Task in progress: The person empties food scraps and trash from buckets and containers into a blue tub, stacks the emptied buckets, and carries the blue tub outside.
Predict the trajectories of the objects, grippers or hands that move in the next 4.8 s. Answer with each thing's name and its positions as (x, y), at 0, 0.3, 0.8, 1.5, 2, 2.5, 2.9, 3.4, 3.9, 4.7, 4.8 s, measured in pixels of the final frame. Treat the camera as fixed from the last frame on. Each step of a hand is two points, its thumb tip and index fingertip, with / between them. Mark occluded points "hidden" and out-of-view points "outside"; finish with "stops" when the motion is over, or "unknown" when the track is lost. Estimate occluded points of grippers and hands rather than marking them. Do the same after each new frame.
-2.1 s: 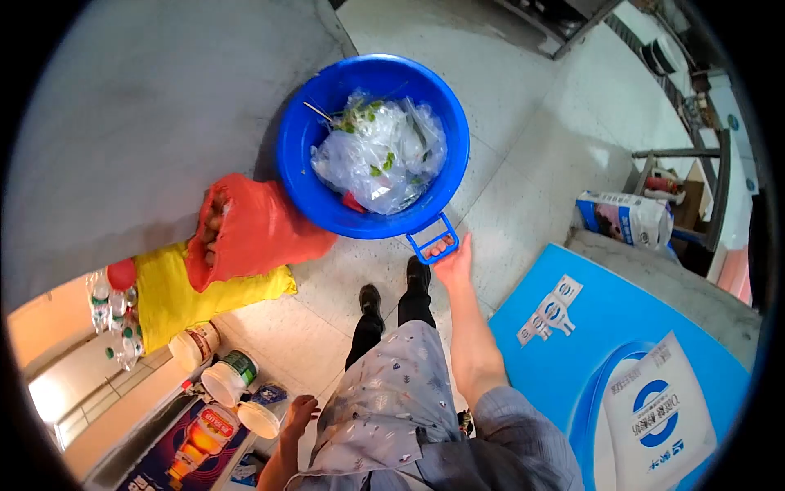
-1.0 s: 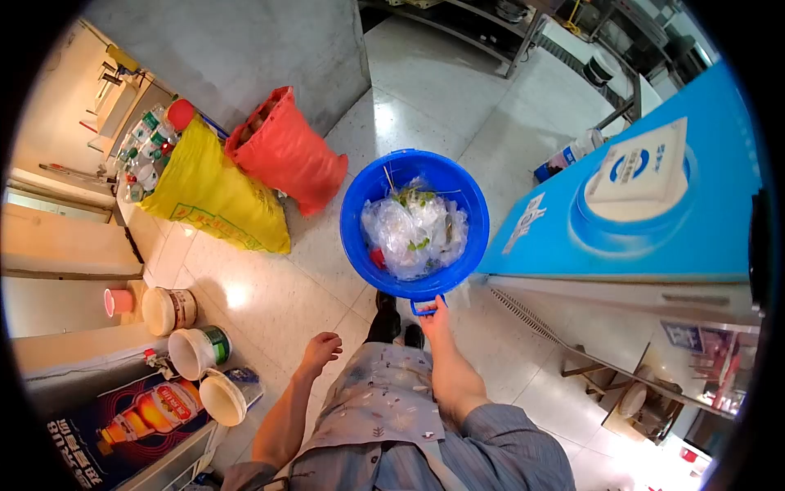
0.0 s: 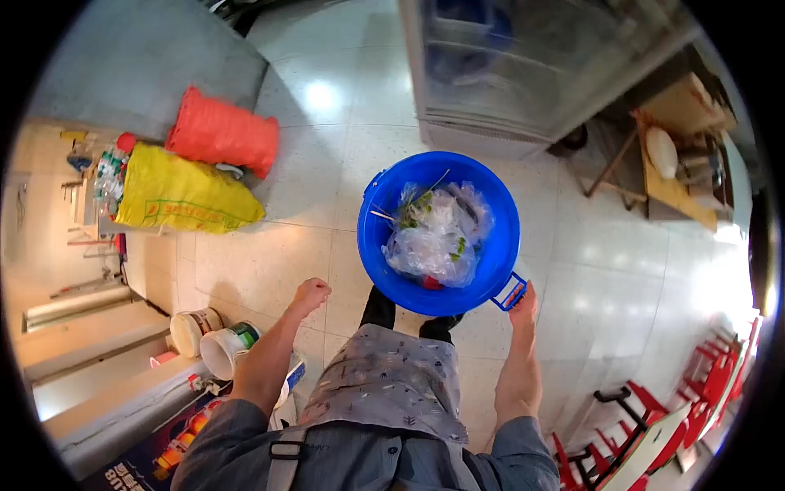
blue plastic tub of trash: (438, 233) (496, 286) (514, 286) (524, 283) (543, 296) (629, 386) (707, 418) hidden hidden hidden hidden
left hand: (329, 289)/(327, 290) (398, 261)/(392, 266) (483, 204)/(475, 214) (491, 190)/(491, 194) (526, 235)/(522, 229) (668, 322)/(664, 319) unknown
right hand: (531, 280)/(522, 287) (557, 342)/(551, 347) (536, 374)/(532, 374) (540, 362)/(535, 360) (545, 361)/(539, 362) (604, 428)/(600, 431) (673, 472)/(672, 470) unknown

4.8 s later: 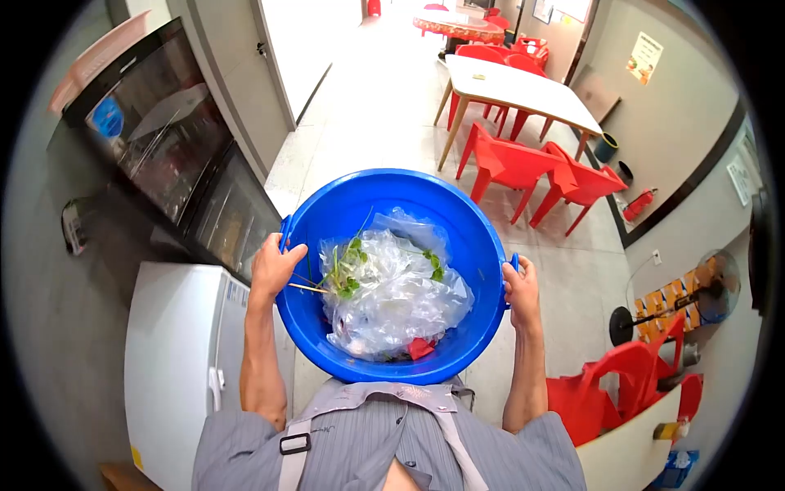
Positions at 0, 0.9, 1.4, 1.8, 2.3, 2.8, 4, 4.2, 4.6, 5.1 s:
blue plastic tub of trash: (391, 277) (361, 93) (377, 53) (359, 38) (361, 13) (355, 13) outside outside stops
left hand: (301, 249)/(287, 249) (311, 91)/(302, 95) (341, 51)/(334, 54) (327, 41)/(321, 44) (335, 13)/(329, 15) (333, 15)/(329, 17) outside outside outside outside
right hand: (504, 266)/(510, 257) (425, 85)/(426, 88) (422, 50)/(423, 52) (394, 30)/(395, 32) (394, 13)/(397, 13) (380, 11)/(382, 10) outside outside stops

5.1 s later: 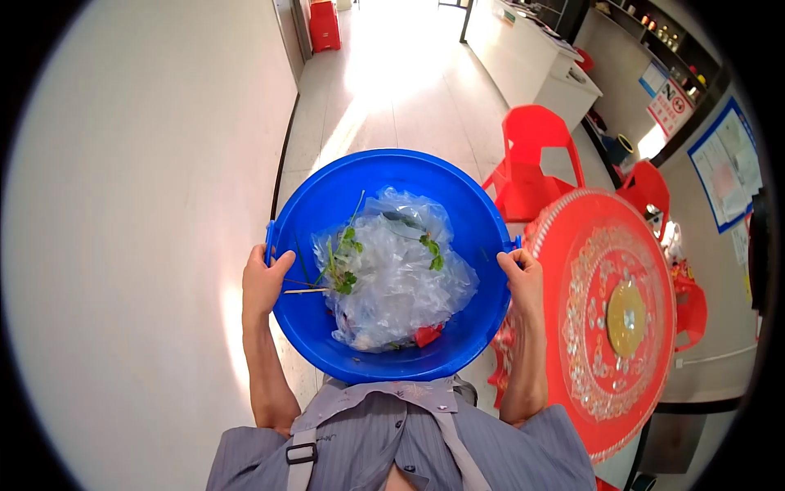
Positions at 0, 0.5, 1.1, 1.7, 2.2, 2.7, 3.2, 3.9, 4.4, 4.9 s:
blue plastic tub of trash: (390, 265) (422, 85) (415, 31) (410, 8) outside outside outside outside outside outside
left hand: (290, 254)/(279, 254) (357, 68)/(344, 73) (371, 27)/(362, 31) (377, 3)/(369, 5) outside outside outside outside outside outside
right hand: (501, 255)/(506, 265) (499, 100)/(506, 108) (464, 37)/(468, 37) (449, 12)/(454, 13) (463, 1)/(467, 3) outside outside outside outside unknown

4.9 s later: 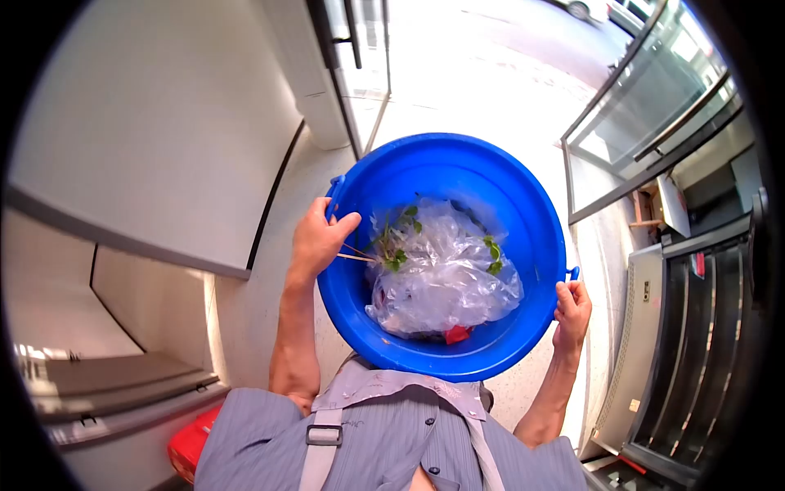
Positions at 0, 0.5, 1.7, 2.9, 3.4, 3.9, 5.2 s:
blue plastic tub of trash: (442, 257) (450, 163) (476, 128) (479, 25) (498, 27) (548, 60) (582, 122)
left hand: (355, 216)/(339, 208) (388, 95)/(376, 97) (428, 79)/(427, 83) outside outside outside (625, 172)/(622, 171)

